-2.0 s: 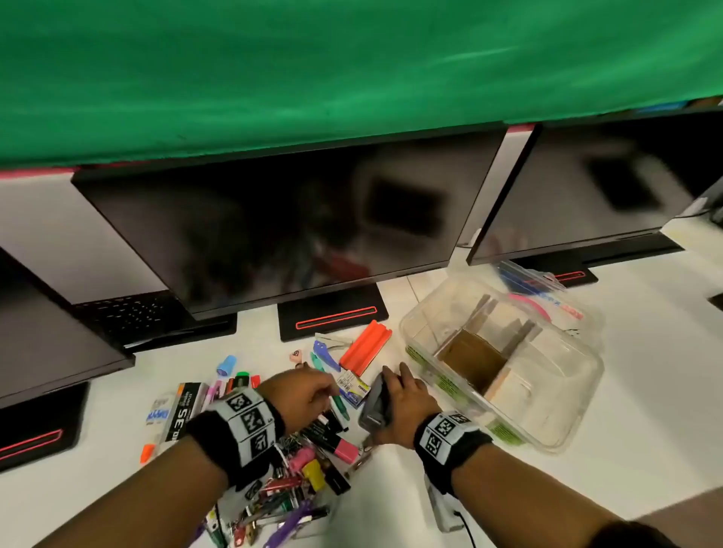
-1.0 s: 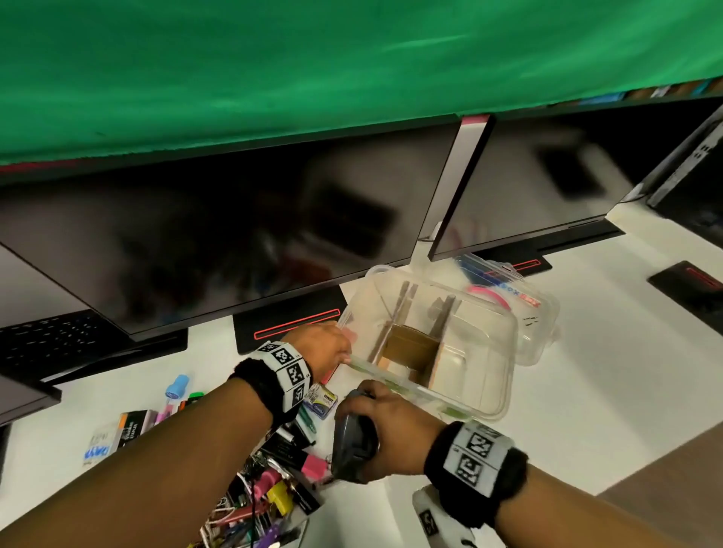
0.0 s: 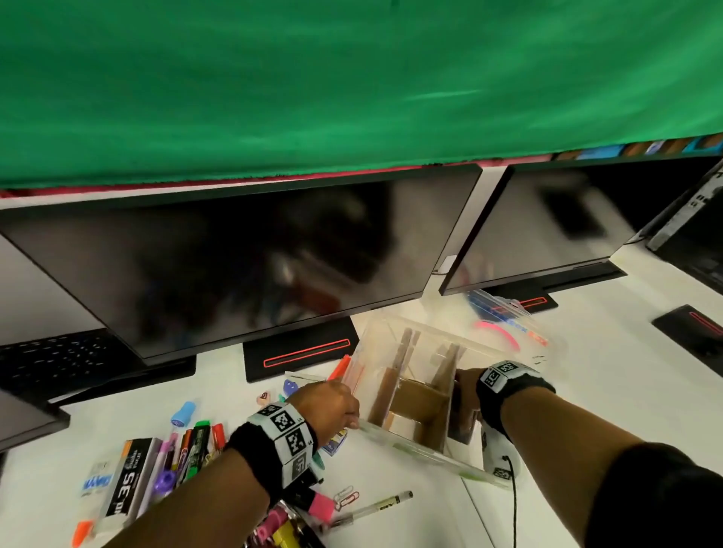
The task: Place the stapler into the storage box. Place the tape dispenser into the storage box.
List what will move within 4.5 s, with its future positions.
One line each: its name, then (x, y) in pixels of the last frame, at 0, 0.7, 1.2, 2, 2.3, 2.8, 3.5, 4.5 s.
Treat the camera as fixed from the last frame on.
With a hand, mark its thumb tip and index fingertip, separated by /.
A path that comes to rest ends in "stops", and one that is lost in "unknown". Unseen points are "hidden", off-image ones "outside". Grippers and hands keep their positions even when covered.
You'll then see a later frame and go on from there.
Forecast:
orange-red tape dispenser: (342, 369) (342, 369) (339, 380) (334, 350) (364, 346) (492, 374) (477, 397) (482, 394)
left hand: (359, 412)/(358, 414) (363, 417)/(362, 413) (335, 380)/(333, 376) (331, 382)/(324, 354) (360, 380)/(354, 335) (369, 415)/(373, 401) (362, 414)/(368, 413) (151, 476)/(143, 446)
right hand: (460, 422)/(447, 406) (457, 407)/(462, 399) (407, 459)/(399, 433) (411, 451)/(396, 427) (406, 376)/(407, 332) (501, 349)/(500, 352) (481, 389)/(474, 361) (362, 425)/(352, 415)

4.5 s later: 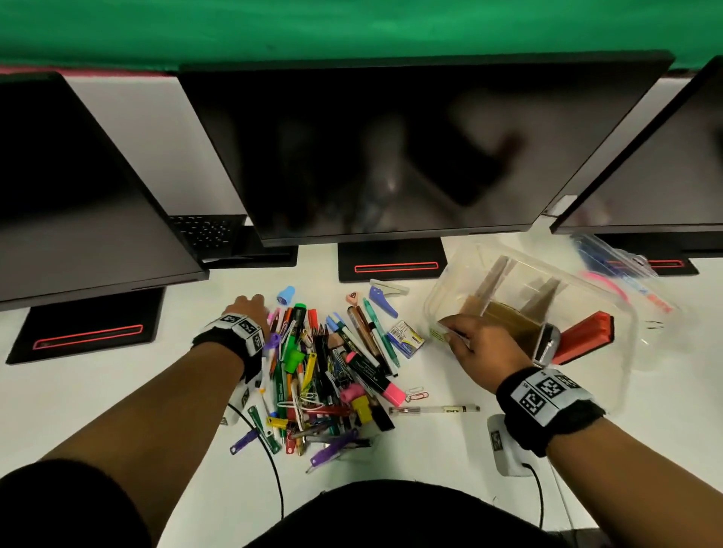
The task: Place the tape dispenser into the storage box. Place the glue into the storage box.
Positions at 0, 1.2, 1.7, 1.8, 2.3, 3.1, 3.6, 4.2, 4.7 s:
black and white carton: hidden (463, 284) (606, 322) (602, 345) (579, 359) (570, 358) (573, 355) stops
purple correction fluid bottle: hidden hidden hidden hidden hidden hidden hidden (220, 397) (223, 381)
left hand: (262, 333)/(257, 309) (455, 280)/(453, 240) (470, 326)/(477, 309) (463, 328)/(464, 324) (460, 328)/(459, 327) (460, 332)/(458, 333) (365, 305)/(381, 308) (222, 351)/(223, 344) (226, 371)/(230, 363)
right hand: (447, 334)/(437, 324) (462, 289)/(472, 260) (597, 298)/(615, 281) (595, 316)/(602, 296) (587, 368)/(595, 333) (582, 352)/(588, 329) (482, 326)/(486, 312) (425, 316)/(437, 323) (423, 314)/(435, 317)

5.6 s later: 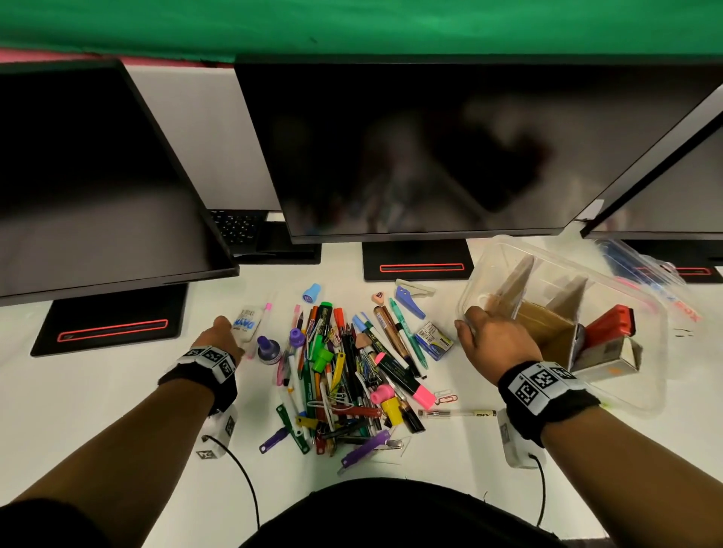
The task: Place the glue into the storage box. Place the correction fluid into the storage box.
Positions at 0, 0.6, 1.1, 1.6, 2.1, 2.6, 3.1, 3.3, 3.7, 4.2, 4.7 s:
glue bottle with orange cap: (245, 325) (247, 307) (443, 306) (616, 313) hidden hidden hidden hidden hidden hidden hidden
purple correction fluid bottle: (268, 349) (268, 349) (268, 349) (268, 349) (268, 349) (274, 351) (280, 352) (275, 352) (465, 312) (623, 332) hidden
left hand: (247, 350)/(226, 331) (233, 285)/(236, 288) (451, 289)/(448, 285) (484, 334)/(490, 330) (473, 331)/(492, 329) (336, 320)/(343, 321) (277, 355)/(288, 345) (278, 341)/(282, 337) (456, 303)/(460, 296) (510, 325)/(517, 314) (487, 331)/(486, 329)
right hand: (458, 318)/(468, 319) (458, 322)/(467, 314) (427, 317)/(435, 294) (613, 297)/(618, 286) (578, 354)/(578, 350) (517, 334)/(513, 325) (487, 337)/(483, 331) (488, 338)/(482, 332) (471, 335)/(476, 308) (599, 328)/(601, 330) (594, 369)/(592, 352)

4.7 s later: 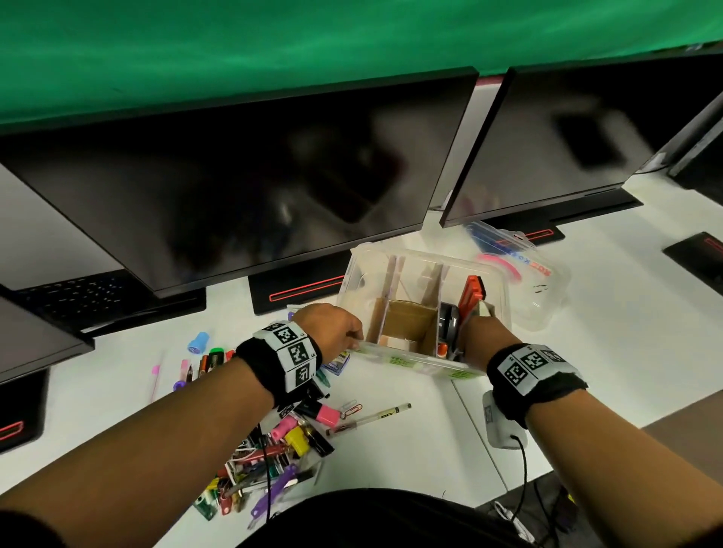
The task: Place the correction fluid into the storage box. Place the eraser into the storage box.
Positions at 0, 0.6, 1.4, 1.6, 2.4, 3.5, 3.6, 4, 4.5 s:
small blue and white stapler: hidden (306, 319) (302, 315) (309, 285) (395, 273) hidden hidden (447, 322) (447, 322)
left hand: (360, 337)/(363, 334) (291, 322)/(300, 300) (311, 325)/(284, 306) (316, 298)/(296, 287) (382, 265)/(399, 271) (342, 310)/(346, 285) (342, 311)/(346, 286) (321, 308)/(321, 293) (327, 363)/(328, 342)
right hand: (464, 344)/(464, 328) (449, 347)/(450, 350) (450, 329)/(448, 339) (426, 300)/(416, 302) (409, 273)/(406, 265) unknown

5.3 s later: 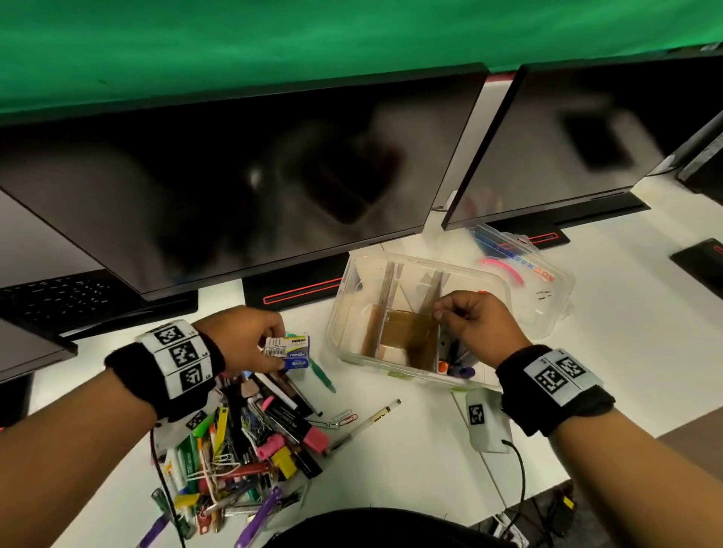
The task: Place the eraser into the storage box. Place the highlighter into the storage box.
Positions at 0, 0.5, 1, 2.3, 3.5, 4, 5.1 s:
small blue, yellow and white packet: (287, 350) (391, 319) (465, 346) (450, 364) stops
pink highlighter with red pen: (297, 425) (297, 425) (297, 425) (297, 425) (298, 435) (229, 371) (231, 377)
blue highlighter with bunch of pens: hidden hidden hidden hidden (260, 374) (271, 384) (275, 365)
clear pen with black tip: (364, 426) (364, 426) (364, 426) (364, 426) (338, 416) hidden hidden
left hand: (284, 364)/(284, 339) (391, 339)/(384, 307) (364, 365)/(368, 311) (350, 354)/(356, 336) (295, 419)/(306, 398) (229, 382)/(227, 367) (240, 384)/(226, 390)
right hand: (435, 312)/(426, 312) (409, 301)/(404, 301) (475, 330)/(470, 327) (442, 332)/(441, 330) (354, 411)/(348, 400) (292, 378)/(300, 353) (292, 375)/(298, 355)

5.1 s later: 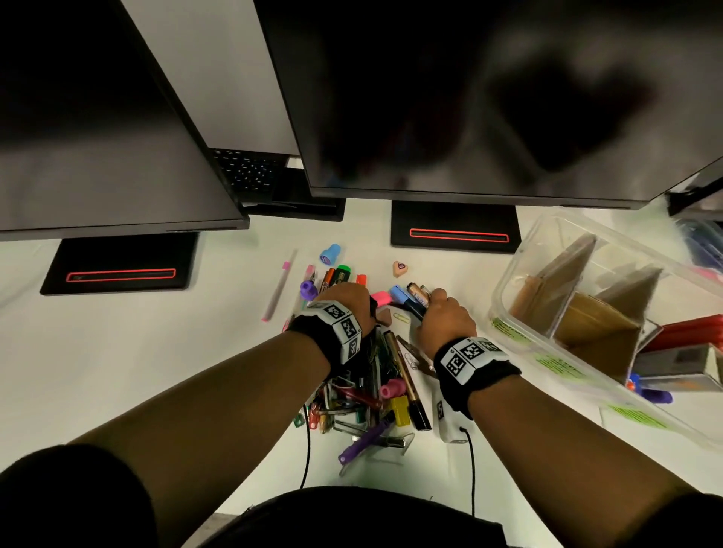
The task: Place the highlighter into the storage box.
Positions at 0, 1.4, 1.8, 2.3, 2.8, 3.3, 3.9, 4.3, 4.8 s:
pink highlighter with red pen: (376, 299) (345, 268) (361, 251) (412, 251) (458, 242) (579, 199) (543, 279) (521, 286) (521, 286)
blue highlighter with bunch of pens: (410, 303) (413, 331) (469, 249) (579, 228) (521, 296) (532, 294) stops
left hand: (374, 308)/(357, 308) (363, 292)/(343, 290) (374, 275)/(369, 273) (426, 278)/(419, 266) (478, 269)/(467, 254) (592, 237)/(579, 216) (572, 275)/(545, 254) (450, 237)/(455, 230) (288, 319)/(292, 312)
right hand: (424, 319)/(434, 301) (416, 359)/(428, 335) (447, 275)/(459, 261) (547, 238)/(569, 241) (542, 275)/(554, 279) (572, 376)/(563, 366) (569, 387)/(562, 367) (545, 341)/(534, 338) (377, 365)/(357, 350)

